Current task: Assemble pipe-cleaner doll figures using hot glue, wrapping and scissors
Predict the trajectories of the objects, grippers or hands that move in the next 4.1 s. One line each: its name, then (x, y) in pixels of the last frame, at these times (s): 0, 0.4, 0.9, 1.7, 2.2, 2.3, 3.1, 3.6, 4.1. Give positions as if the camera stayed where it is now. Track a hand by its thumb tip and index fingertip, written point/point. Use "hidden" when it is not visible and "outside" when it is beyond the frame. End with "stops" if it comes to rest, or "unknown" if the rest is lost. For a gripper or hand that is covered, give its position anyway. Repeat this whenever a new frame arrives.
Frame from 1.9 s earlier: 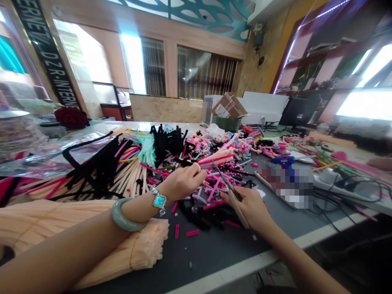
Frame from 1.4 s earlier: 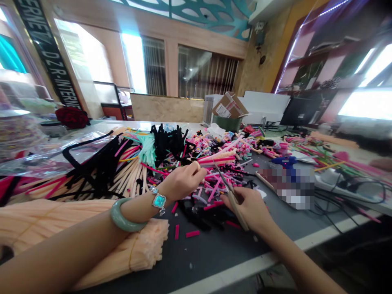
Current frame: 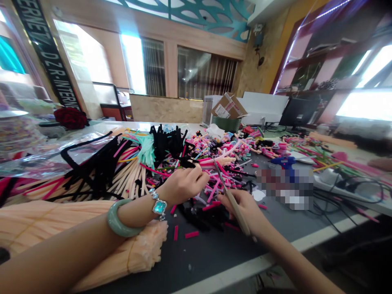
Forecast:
scissors with beige handles: (228, 193) (227, 192) (226, 192) (262, 169) (258, 187) (253, 191) (241, 193) (247, 180) (234, 184)
pink and peach pipe-cleaner doll with black hair: (209, 164) (209, 164) (209, 164) (212, 166) (219, 178) (218, 178) (218, 179) (219, 181) (220, 186)
left hand: (203, 175)/(202, 180) (203, 175)/(201, 180) (201, 173)/(199, 180) (202, 176)/(202, 179) (211, 188)/(211, 188) (211, 188)/(211, 188) (209, 187)/(210, 187) (211, 190)/(211, 190) (214, 193)/(213, 193)
right hand: (217, 196)/(229, 208) (217, 195)/(229, 209) (216, 196)/(225, 207) (247, 176)/(255, 178) (239, 193)/(247, 190) (238, 198)/(244, 193) (235, 203)/(242, 201) (237, 190)/(245, 186) (240, 197)/(244, 190)

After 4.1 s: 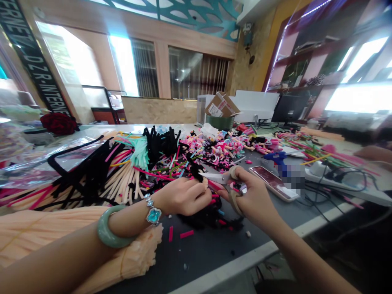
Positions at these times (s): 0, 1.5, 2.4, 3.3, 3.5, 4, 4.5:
scissors with beige handles: (225, 181) (244, 169) (242, 172) (232, 181) (231, 183) stops
pink and peach pipe-cleaner doll with black hair: (212, 185) (210, 175) (203, 166) (195, 166) (196, 168) (197, 170) (200, 169)
left hand: (206, 191)/(206, 191) (197, 180)/(201, 184) (196, 174)/(194, 173) (190, 170)/(184, 165) (190, 172)/(186, 166) (190, 175)/(187, 169) (197, 177)/(188, 170)
right hand: (232, 193)/(235, 187) (231, 177)/(238, 174) (229, 177)/(232, 172) (226, 185)/(233, 178) (223, 187)/(232, 181) (225, 190)/(231, 185) (225, 191)/(240, 194)

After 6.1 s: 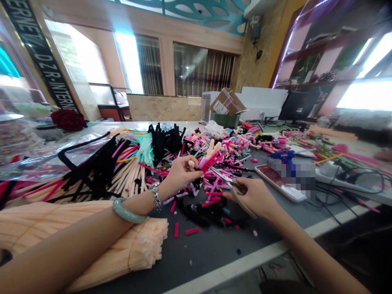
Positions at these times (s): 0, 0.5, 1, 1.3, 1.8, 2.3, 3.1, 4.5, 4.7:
right hand: (226, 192)/(243, 195) (226, 192)/(244, 194) (224, 191)/(241, 193) (226, 190)/(240, 194) (226, 190)/(240, 194) (224, 191)/(240, 195) (227, 184)/(242, 188) (229, 188)/(238, 191) (228, 189)/(239, 191)

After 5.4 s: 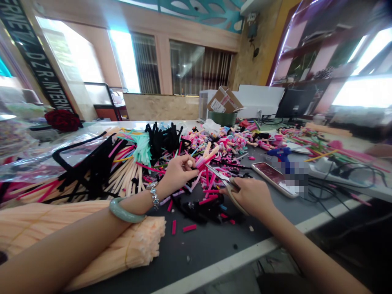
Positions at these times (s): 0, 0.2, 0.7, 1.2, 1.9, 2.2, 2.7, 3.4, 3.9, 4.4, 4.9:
right hand: (223, 187)/(237, 192) (222, 187)/(237, 192) (220, 189)/(236, 191) (217, 190)/(233, 195) (216, 189)/(235, 198) (217, 190)/(235, 198) (216, 190)/(233, 198) (215, 189)/(231, 200) (211, 192)/(231, 197) (211, 193)/(228, 198) (216, 191)/(228, 199)

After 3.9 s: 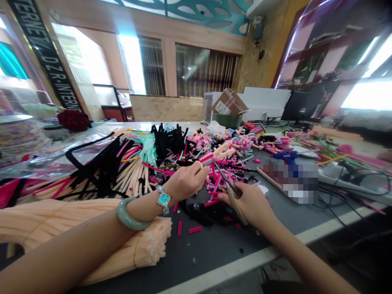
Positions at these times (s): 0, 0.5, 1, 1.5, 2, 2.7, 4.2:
right hand: (217, 194)/(237, 200) (217, 195)/(234, 201) (222, 193)/(234, 202) (228, 190)/(234, 197) (229, 189)/(233, 194) (225, 193)/(235, 194) (222, 195)/(231, 197)

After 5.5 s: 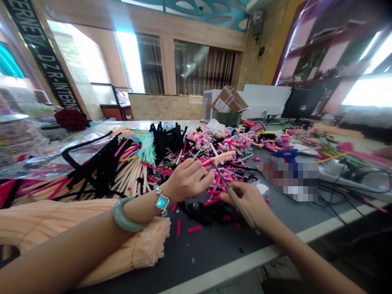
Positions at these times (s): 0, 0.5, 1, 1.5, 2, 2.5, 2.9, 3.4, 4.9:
scissors with beige handles: (232, 193) (232, 193) (231, 191) (232, 187) (228, 187) (239, 178) (229, 183) (233, 180) (229, 184)
pink and peach pipe-cleaner doll with black hair: (211, 163) (211, 163) (211, 161) (210, 160) (207, 157) (207, 156) (207, 157) (205, 158) (202, 155)
left hand: (211, 176)/(211, 175) (211, 175)/(210, 174) (210, 173)/(207, 175) (212, 173)/(206, 173) (206, 167)/(204, 167) (197, 164)/(203, 162) (197, 166)/(202, 165) (197, 165)/(201, 164) (199, 163)/(197, 157)
right hand: (219, 195)/(233, 201) (218, 194)/(234, 200) (218, 195)/(234, 199) (221, 191)/(234, 195) (218, 194)/(231, 194) (229, 181)/(241, 186) (225, 189)/(235, 191) (225, 186)/(239, 191) (224, 190)/(238, 193)

